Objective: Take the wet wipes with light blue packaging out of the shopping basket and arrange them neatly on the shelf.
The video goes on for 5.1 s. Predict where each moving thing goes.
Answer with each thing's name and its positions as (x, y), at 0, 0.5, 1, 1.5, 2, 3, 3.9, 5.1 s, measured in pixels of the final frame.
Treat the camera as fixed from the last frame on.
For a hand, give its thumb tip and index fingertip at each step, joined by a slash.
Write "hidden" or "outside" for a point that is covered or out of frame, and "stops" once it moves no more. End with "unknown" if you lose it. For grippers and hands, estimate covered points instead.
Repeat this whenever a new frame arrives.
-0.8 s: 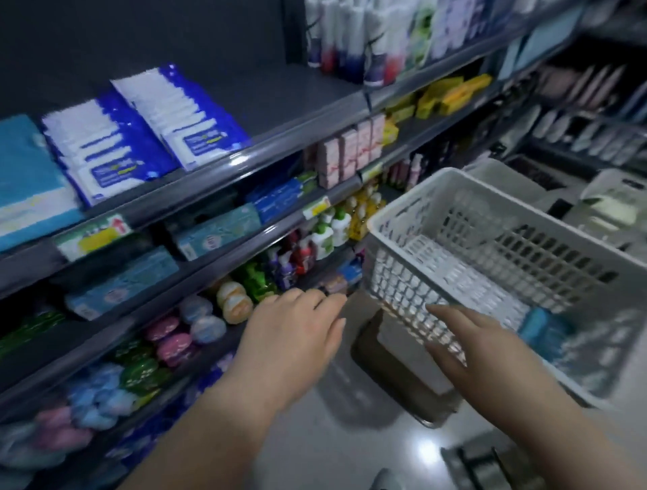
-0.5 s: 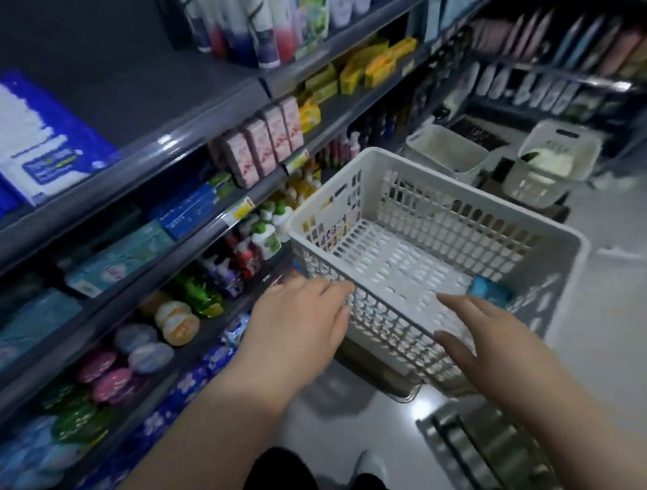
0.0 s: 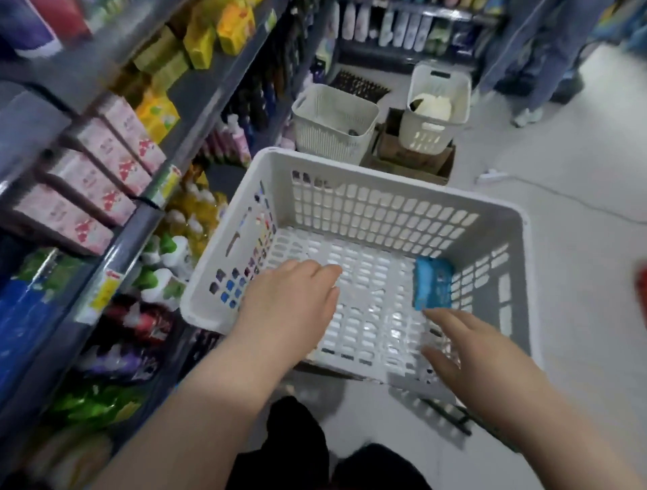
light blue wet wipes pack: (432, 283) (432, 283) (395, 271) (377, 273) (368, 271) (353, 273) (350, 276) (153, 482)
light blue wet wipes pack: hidden hidden (435, 281) (412, 273) (401, 286) (398, 292) (397, 290) (231, 352)
left hand: (331, 287)/(329, 280) (375, 260)/(382, 248) (355, 268)/(355, 265) (374, 291)/(388, 269) (370, 292)/(367, 260) (332, 277)/(333, 281) (355, 278)/(331, 262) outside/(136, 480)
right hand: (420, 338)/(418, 296) (403, 282)/(418, 265) (382, 285)/(401, 266) (402, 289)/(420, 272) (396, 294)/(410, 287) (404, 299)/(407, 291) (407, 288)/(406, 289) (260, 320)/(240, 341)

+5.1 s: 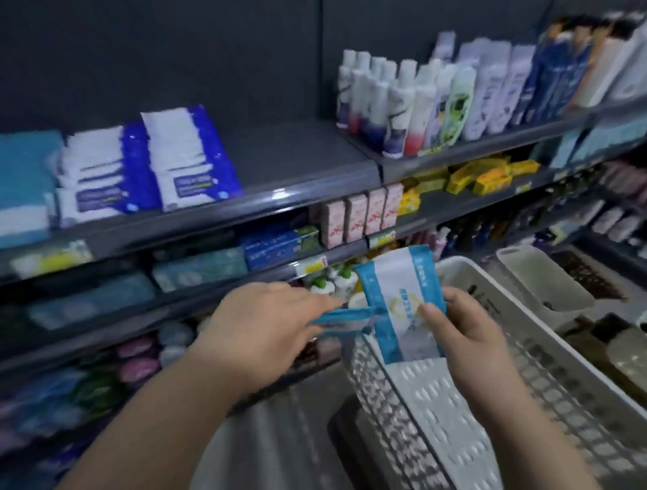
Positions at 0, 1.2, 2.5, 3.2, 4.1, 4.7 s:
light blue wet wipes pack: (342, 320) outside outside outside outside outside
light blue wet wipes pack: (403, 303) outside outside stops
left hand: (324, 335)/(335, 315) outside outside outside outside outside
right hand: (422, 304)/(412, 301) outside outside outside outside outside

